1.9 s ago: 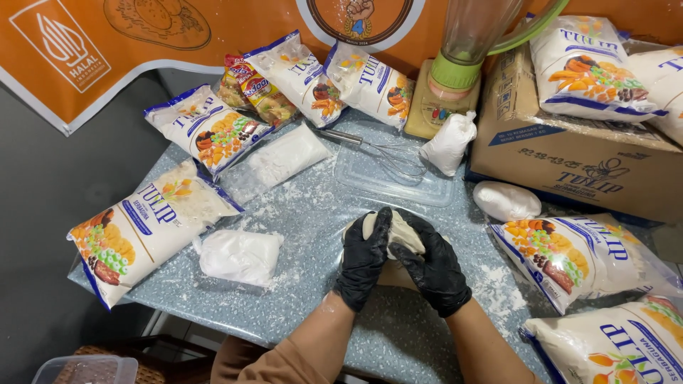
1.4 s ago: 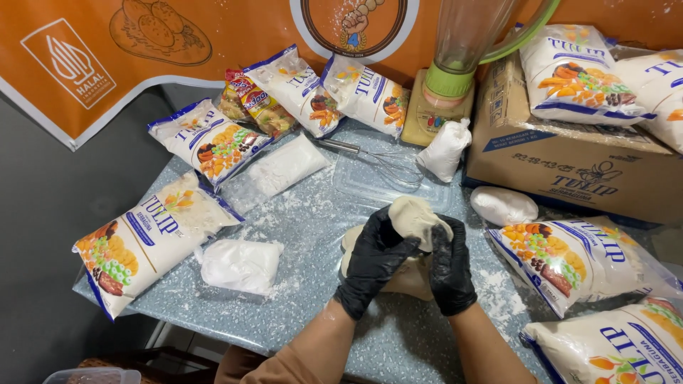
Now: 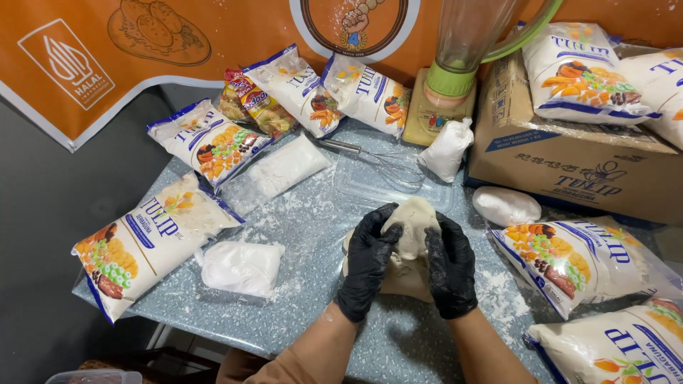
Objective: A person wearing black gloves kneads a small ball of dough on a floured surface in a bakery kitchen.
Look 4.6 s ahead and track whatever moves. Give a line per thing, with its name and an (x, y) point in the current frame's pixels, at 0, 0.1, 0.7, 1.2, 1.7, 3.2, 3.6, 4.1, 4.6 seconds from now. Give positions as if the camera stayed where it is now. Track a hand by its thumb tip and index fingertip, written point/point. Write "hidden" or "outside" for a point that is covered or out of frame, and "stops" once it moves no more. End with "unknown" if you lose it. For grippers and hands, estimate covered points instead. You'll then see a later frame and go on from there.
large lump of pale dough: (401, 274) (401, 274) (401, 274) (401, 274) (401, 274) (401, 274) (401, 274) (401, 274) (420, 287)
small ball of dough: (412, 226) (405, 229) (400, 239) (400, 239) (400, 239) (400, 239) (400, 239) (400, 239) hidden
left hand: (400, 226)/(392, 212) (394, 223)/(388, 210) (426, 258)/(418, 251) (425, 257)/(419, 254) (433, 256)/(414, 240) (414, 254)/(402, 229) (401, 225)/(397, 211) (382, 219)/(382, 206) (397, 265)/(391, 229)
right hand: (432, 226)/(432, 215) (443, 224)/(440, 212) (423, 221)/(429, 193) (414, 227)/(434, 196) (403, 251)/(443, 202) (397, 245)/(400, 204) (385, 253)/(388, 213) (425, 214)/(437, 195) (401, 234)/(396, 224)

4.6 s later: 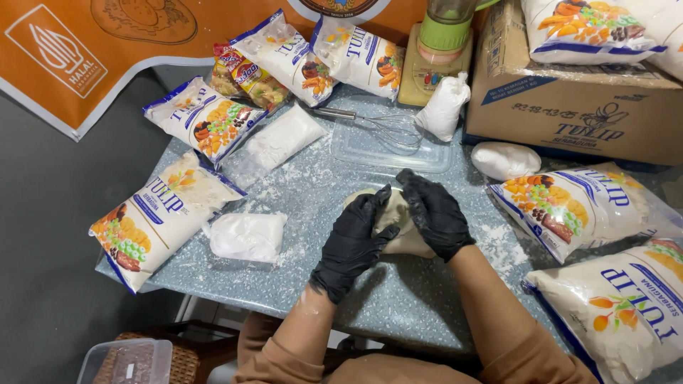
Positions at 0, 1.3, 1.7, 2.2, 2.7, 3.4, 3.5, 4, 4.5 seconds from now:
large lump of pale dough: (395, 222) (402, 231) (397, 219) (409, 235) (437, 270) (425, 259) (422, 256) (392, 263) (395, 301)
left hand: (397, 226)/(389, 191) (384, 192)/(377, 182) (376, 184)/(370, 189) (390, 196)/(381, 199) (401, 279)/(402, 253) (373, 215)/(355, 198) (377, 210)/(363, 194) (439, 207)/(435, 194) (354, 234)/(376, 215)
right hand: (396, 192)/(393, 185) (407, 204)/(410, 193) (416, 184)/(422, 194) (424, 170)/(425, 190) (439, 169)/(431, 189) (450, 198)/(440, 218) (434, 208)/(427, 215) (407, 266)/(407, 249) (411, 236)/(409, 211)

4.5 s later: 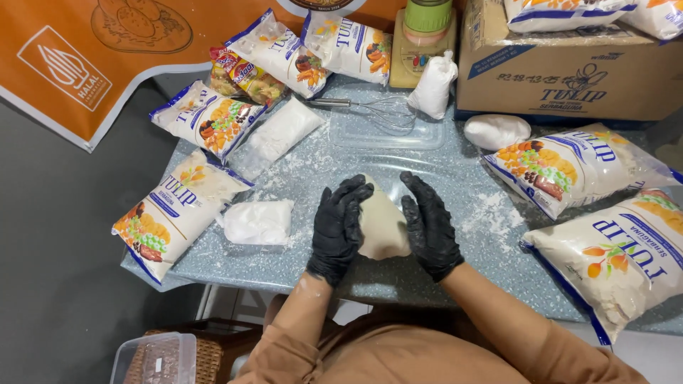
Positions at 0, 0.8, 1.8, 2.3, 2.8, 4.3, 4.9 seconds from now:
large lump of pale dough: (380, 222) (351, 210) (400, 222) (410, 256) (414, 225) (412, 223) (411, 255)
left hand: (354, 205)/(373, 187) (328, 186)/(329, 164) (393, 196)/(360, 168) (422, 218)/(411, 191) (422, 194)/(419, 190) (407, 200)/(396, 182) (418, 232)/(413, 203)
right hand: (406, 201)/(403, 178) (353, 175)/(357, 170) (395, 200)/(399, 175) (407, 245)/(409, 226) (412, 191)/(412, 190) (380, 164)/(389, 162) (411, 240)/(404, 220)

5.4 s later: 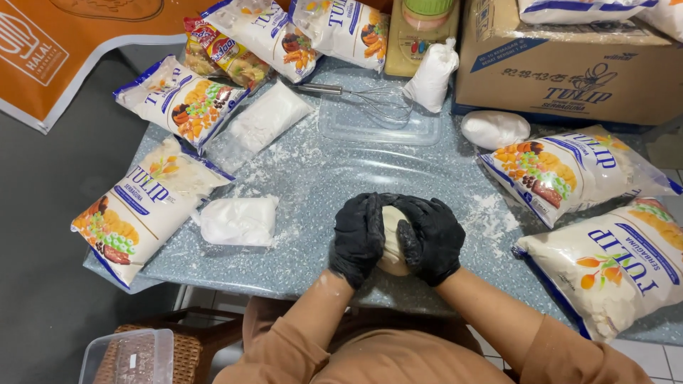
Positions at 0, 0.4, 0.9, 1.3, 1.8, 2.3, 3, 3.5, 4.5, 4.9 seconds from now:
large lump of pale dough: (393, 237) (390, 213) (384, 197) (381, 194) (381, 236) (394, 261) (386, 227) (382, 200) (379, 189) (376, 195)
left hand: (375, 199)/(391, 195) (370, 157)/(383, 177) (356, 146)/(366, 165) (355, 143)/(364, 159) (397, 173)/(390, 156) (400, 226)/(402, 199) (367, 199)/(365, 190) (353, 155)/(358, 173) (355, 195)/(344, 175) (370, 220)/(345, 190)
right hand: (395, 224)/(395, 201) (402, 182)/(401, 184) (389, 154)/(391, 167) (387, 154)/(391, 164) (393, 218)/(394, 204) (396, 229)/(393, 204) (393, 200)/(399, 193) (387, 151)/(390, 162) (361, 132)/(373, 140) (345, 143)/(356, 132)

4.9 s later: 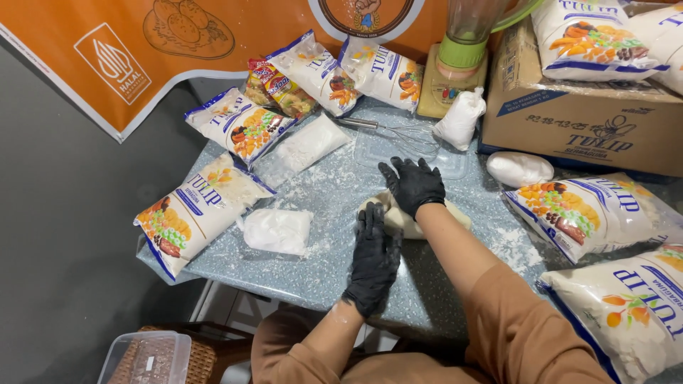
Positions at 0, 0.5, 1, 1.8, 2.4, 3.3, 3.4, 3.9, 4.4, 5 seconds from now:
large lump of pale dough: (408, 215) (418, 223) (419, 214) (423, 219) (393, 228) (406, 220) (408, 220) (418, 218) (398, 222) (392, 204)
left hand: (400, 238)/(380, 208) (372, 210)/(361, 198) (425, 241)/(400, 196) (441, 266)/(409, 200) (401, 241)/(376, 213) (388, 176)/(365, 162) (391, 173)/(365, 151) (394, 191)/(392, 171) (383, 189)/(390, 172) (376, 189)/(377, 182)
right hand: (383, 167)/(392, 159) (389, 204)/(397, 180) (441, 215)/(460, 204) (452, 209)/(446, 204) (398, 237)/(413, 197) (400, 194)/(411, 195) (402, 194)/(412, 196) (422, 180)/(417, 171) (394, 188)/(401, 184) (404, 187)/(413, 190)

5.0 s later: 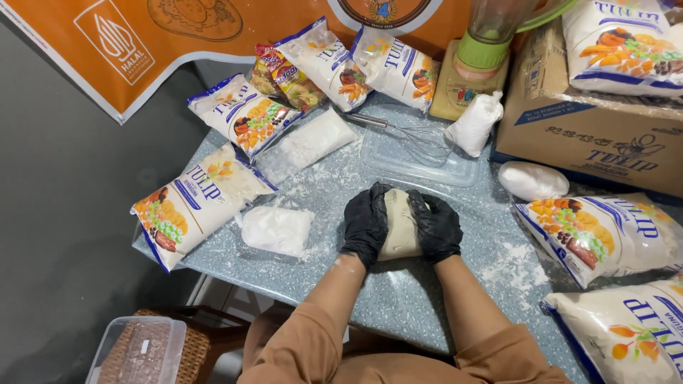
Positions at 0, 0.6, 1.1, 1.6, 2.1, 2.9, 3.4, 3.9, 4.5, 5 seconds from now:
large lump of pale dough: (398, 224) (412, 233) (410, 230) (407, 229) (403, 236) stops
left hand: (381, 196)/(382, 188) (378, 187)/(377, 199) (370, 180)/(369, 197) (364, 180)/(363, 195) (362, 179)/(356, 173) (420, 190)/(414, 180) (426, 184)/(420, 184) (423, 190)/(419, 185) (429, 188)/(421, 182) (421, 193)/(413, 190)
right hand: (410, 195)/(420, 198) (410, 191)/(415, 203) (412, 192)/(416, 204) (415, 188)/(420, 199) (460, 175)/(442, 172) (501, 181)/(458, 153) (474, 182)/(438, 155) (454, 174)/(426, 156) (451, 178)/(429, 157) (449, 179)/(426, 156)

